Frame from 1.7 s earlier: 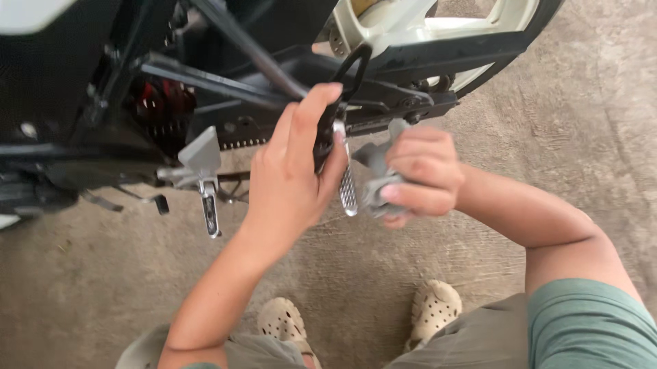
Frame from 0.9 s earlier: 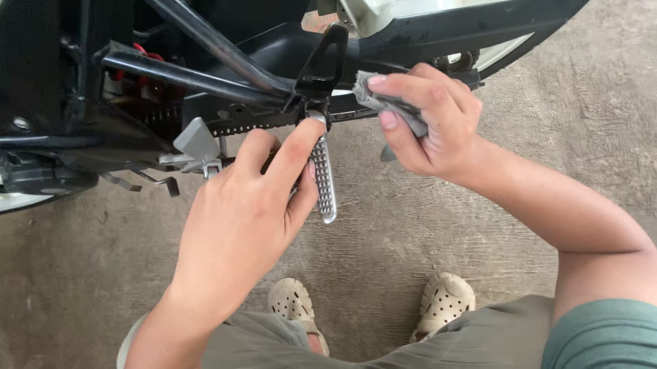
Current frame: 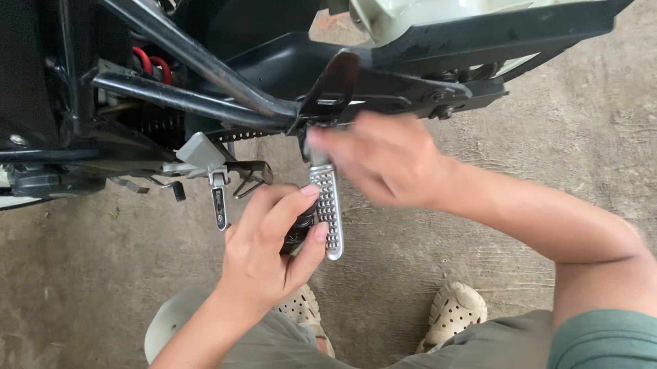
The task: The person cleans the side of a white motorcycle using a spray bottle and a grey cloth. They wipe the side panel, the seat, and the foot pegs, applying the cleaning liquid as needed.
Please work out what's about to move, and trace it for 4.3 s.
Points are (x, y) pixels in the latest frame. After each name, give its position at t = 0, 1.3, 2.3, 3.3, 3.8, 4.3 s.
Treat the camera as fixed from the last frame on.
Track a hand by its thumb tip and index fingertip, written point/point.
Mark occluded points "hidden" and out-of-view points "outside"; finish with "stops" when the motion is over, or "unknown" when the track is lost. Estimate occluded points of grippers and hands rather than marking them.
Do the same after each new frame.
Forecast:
grey cloth: (322, 154) (328, 175) (335, 167) (331, 236) (339, 171) hidden
small dark spray bottle: (298, 228) (285, 232) (287, 231) (286, 225) (264, 218) (255, 225)
left hand: (325, 223)/(304, 189) (320, 245)/(293, 198) (337, 284)/(298, 196) (335, 268)/(291, 189) (328, 265)/(259, 192) (313, 262)/(249, 194)
right hand: (338, 158)/(318, 138) (332, 164)/(317, 151) (343, 185)/(328, 171) (341, 210)/(335, 204) (335, 181)/(330, 163) (332, 219)/(302, 212)

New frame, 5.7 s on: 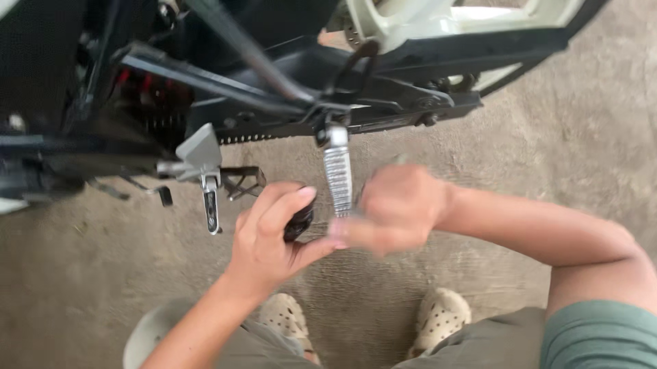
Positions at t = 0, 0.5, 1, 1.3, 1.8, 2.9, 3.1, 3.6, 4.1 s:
grey cloth: (372, 200) (349, 161) (366, 218) (359, 221) (349, 179) (348, 219) (344, 170) (337, 203) (421, 237)
small dark spray bottle: (298, 220) (299, 217) (309, 222) (300, 224) (299, 225) (305, 230) (307, 234) (304, 232) (294, 149)
left hand: (344, 245)/(301, 189) (342, 242)/(297, 194) (354, 251)/(317, 193) (347, 247)/(309, 191) (349, 247)/(309, 194) (351, 250)/(309, 215) (354, 245)/(314, 218) (350, 247)/(312, 220) (340, 214)/(324, 164)
right hand: (364, 203)/(336, 201) (356, 203)/(334, 184) (352, 223)/(338, 220) (362, 221)/(335, 215) (372, 183)/(333, 184) (351, 223)/(322, 191) (348, 189)/(323, 135) (346, 214)/(324, 187) (391, 300)/(409, 280)

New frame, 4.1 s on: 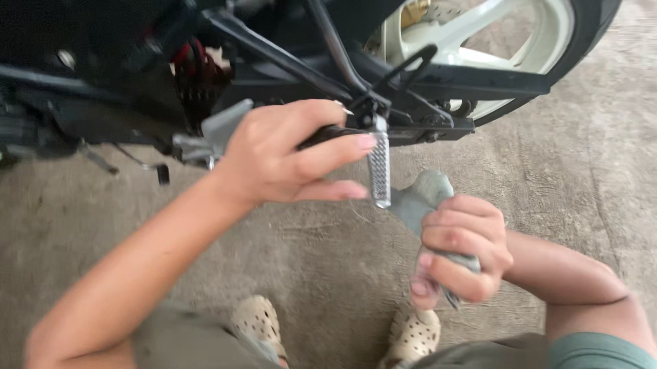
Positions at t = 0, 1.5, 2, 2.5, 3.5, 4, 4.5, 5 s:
grey cloth: (431, 215) (477, 274) (431, 215) (577, 139) (448, 195) (448, 186) (436, 165) (445, 148)
small dark spray bottle: (326, 138) (343, 201) (346, 209) (344, 201) (353, 191) (361, 176) (352, 171) (348, 172)
silver studded folding foot peg: (380, 167) (380, 167) (380, 167) (421, 125) (456, 109) stops
left hand: (360, 199)/(359, 147) (379, 239)/(374, 207) (385, 241)/(378, 216) (382, 233)/(367, 201) (373, 193)/(370, 165) (368, 180)/(393, 164) (358, 171)/(383, 157) (362, 172)/(377, 159)
right hand: (407, 272)/(423, 252) (600, 249)/(563, 244) (481, 218)/(494, 220) (597, 86)/(652, 115) (484, 180)/(521, 176) (479, 174)/(500, 139) (433, 147)/(442, 139) (426, 138)/(440, 124)

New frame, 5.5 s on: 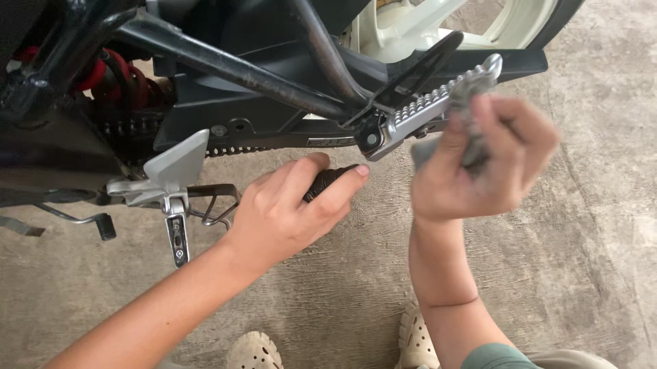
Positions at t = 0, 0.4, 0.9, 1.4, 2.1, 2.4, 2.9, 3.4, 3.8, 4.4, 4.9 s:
grey cloth: (464, 128) (455, 155) (461, 167) (396, 151) (385, 176) (334, 220) (354, 194) (400, 158) (398, 147) (332, 202) (337, 206)
small dark spray bottle: (326, 181) (329, 178) (320, 173) (317, 172) (321, 168) (311, 165) (312, 180) (304, 172) (302, 175) (304, 177) (307, 196)
left hand: (339, 183)/(363, 167) (341, 186)/(365, 162) (335, 185)/(353, 149) (324, 178)/(346, 146) (325, 173)/(347, 144) (322, 172)/(336, 143) (323, 185)/(331, 149) (322, 189)/(329, 153) (325, 193)/(334, 155) (323, 190)/(331, 154) (324, 190)/(325, 158)
right hand: (444, 120)/(459, 109) (439, 136)/(450, 122) (452, 158)/(479, 143) (394, 200)/(365, 166) (378, 207)/(349, 179) (369, 222)/(331, 203) (391, 217)/(359, 183) (394, 197)/(370, 163) (385, 185)/(365, 156) (381, 216)/(344, 183) (374, 227)/(346, 196)

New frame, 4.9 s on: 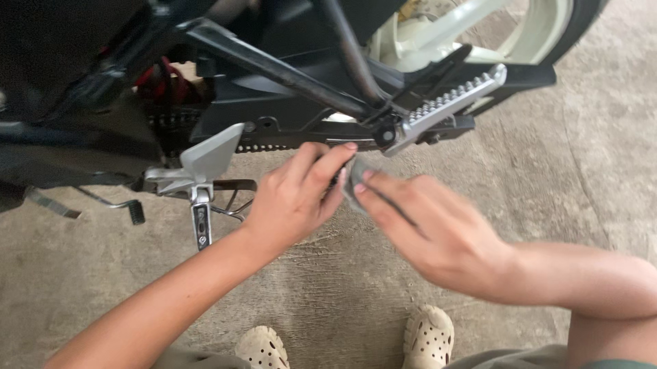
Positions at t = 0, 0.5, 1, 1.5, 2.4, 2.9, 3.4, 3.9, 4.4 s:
grey cloth: (357, 184) (390, 127) (390, 134) (380, 138) (380, 138) (382, 137) (383, 136) (412, 156) (392, 215)
small dark spray bottle: (328, 179) (334, 177) (328, 159) (326, 164) (335, 164) (338, 171) (331, 170) (316, 207) (309, 229)
left hand: (343, 177)/(348, 144) (344, 174)/(346, 145) (350, 177)/(357, 142) (347, 176)/(358, 141) (348, 179)/(358, 139) (345, 183)/(354, 143) (348, 182)/(361, 147) (321, 214)/(344, 187) (319, 243)/(330, 211)
right hand: (387, 206)/(366, 175) (394, 170)/(384, 140) (394, 160)/(383, 135) (387, 177)/(367, 153) (401, 163)/(383, 134) (413, 158)/(391, 135) (404, 155)/(385, 129) (403, 164)/(401, 133) (411, 204)/(416, 181)

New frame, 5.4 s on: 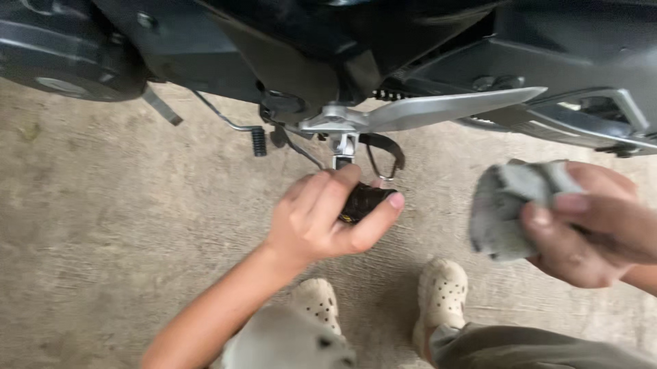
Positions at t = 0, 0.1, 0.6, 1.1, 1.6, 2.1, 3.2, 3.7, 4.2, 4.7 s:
grey cloth: (515, 208) (524, 207) (468, 190) (472, 181) (484, 124) (498, 119) (445, 124) (440, 120) (461, 143) (375, 127)
small dark spray bottle: (363, 202) (375, 195) (389, 181) (367, 169) (370, 167) (359, 167) (347, 178) (339, 174) stops
left hand: (372, 175)/(403, 195) (377, 169)/(417, 186) (397, 164)/(424, 167) (382, 159)/(397, 148) (373, 168)/(398, 140) (375, 172)/(391, 141) (369, 177)/(368, 147) (370, 175)/(368, 140) stops
right hand: (523, 215)/(535, 211) (532, 214)/(534, 210) (480, 169)/(485, 151) (467, 192)/(478, 178) (493, 114)/(492, 112) (468, 133)/(477, 111) (447, 113)/(421, 114) (405, 123)/(404, 100) (430, 146)/(426, 149) (387, 137)/(370, 129)

